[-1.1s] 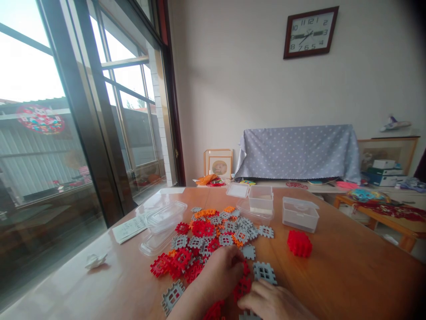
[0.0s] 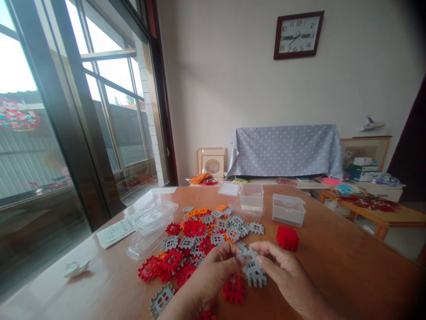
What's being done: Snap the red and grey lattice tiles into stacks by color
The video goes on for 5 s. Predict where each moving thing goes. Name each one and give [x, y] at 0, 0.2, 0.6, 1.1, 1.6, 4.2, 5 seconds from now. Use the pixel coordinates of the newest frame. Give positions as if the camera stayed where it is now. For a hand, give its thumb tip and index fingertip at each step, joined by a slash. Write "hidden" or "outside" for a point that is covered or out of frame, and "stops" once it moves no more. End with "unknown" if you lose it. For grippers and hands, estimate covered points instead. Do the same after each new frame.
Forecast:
grey lattice tile: [248, 260] [247, 256] [251, 258] [255, 270] [254, 270] [251, 271] [251, 271]
grey lattice tile: hidden hidden hidden hidden hidden [224, 226] [233, 240]
left hand: [246, 261]/[241, 259] [244, 258]/[239, 259] [245, 253]/[242, 261] [238, 269]/[241, 261] [244, 275]/[247, 267] [207, 238]/[209, 240] [228, 243]/[224, 247]
right hand: [256, 255]/[250, 250] [252, 266]/[251, 242] [258, 268]/[250, 246] [271, 283]/[253, 255] [269, 286]/[251, 258] [227, 227]/[230, 225] [238, 234]/[239, 239]

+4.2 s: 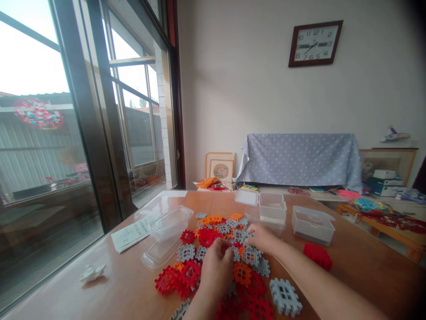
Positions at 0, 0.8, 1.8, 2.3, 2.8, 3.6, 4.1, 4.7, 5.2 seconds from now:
grey lattice tile: [242, 236] [262, 257] [288, 293] [286, 292] [286, 293] [286, 293] hidden hidden hidden
grey lattice tile: hidden hidden hidden hidden hidden [246, 233] [288, 291] stops
left hand: [230, 251]/[232, 253] [259, 260]/[253, 263] [272, 284]/[267, 276] [273, 292]/[272, 282] [244, 257]/[239, 251] [236, 249]/[231, 247] [259, 267]/[253, 264] [256, 269]/[254, 266] [261, 279]/[261, 275]
right hand: [246, 238]/[249, 236] [269, 250]/[268, 256] [307, 311]/[284, 270] [301, 312]/[280, 273] [271, 260]/[263, 246] [245, 242]/[239, 229] [301, 300]/[277, 270] outside/[271, 265] outside/[269, 263]

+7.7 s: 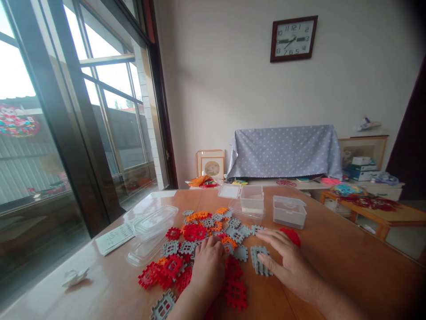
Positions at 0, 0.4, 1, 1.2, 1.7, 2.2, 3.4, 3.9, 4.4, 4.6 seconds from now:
grey lattice tile: hidden [242, 258] [253, 259] [261, 252] stops
grey lattice tile: hidden hidden hidden hidden hidden hidden hidden hidden [234, 226] [248, 238]
left hand: [224, 255]/[225, 258] [233, 246]/[233, 258] [240, 252]/[242, 258] [239, 252]/[241, 251] [247, 262]/[252, 252] [248, 261]/[259, 254] [207, 234]/[207, 229] [210, 248]/[214, 247] [243, 237]/[234, 233] [259, 251]/[249, 244]
right hand: [262, 254]/[257, 237] [263, 272]/[249, 239] [267, 272]/[256, 250] [270, 260]/[265, 241] [273, 251]/[272, 247] [271, 255]/[278, 267] [275, 234]/[279, 250] [277, 233]/[277, 248] [273, 242]/[269, 229] [264, 255]/[261, 228]

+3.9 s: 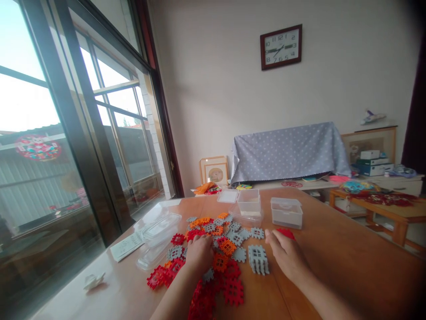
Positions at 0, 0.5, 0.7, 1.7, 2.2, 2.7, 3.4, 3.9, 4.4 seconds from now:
grey lattice tile: hidden [230, 228] [243, 239] [257, 254] stops
grey lattice tile: [258, 233] [258, 233] [258, 233] [258, 233] [258, 233] [258, 233] [258, 233] [258, 233] [248, 235]
left hand: [210, 250]/[214, 249] [235, 237]/[229, 234] [250, 249]/[242, 244] [237, 241]/[245, 243] [224, 233]/[233, 240] [226, 231]/[228, 230] [257, 242]/[260, 240] [227, 251]/[232, 250] [245, 243]/[249, 229]
right hand: [268, 232]/[270, 247] [263, 240]/[260, 229] [256, 253]/[252, 228] [264, 251]/[261, 233] [268, 235]/[272, 245] [274, 227]/[270, 236] [283, 223]/[274, 233] stops

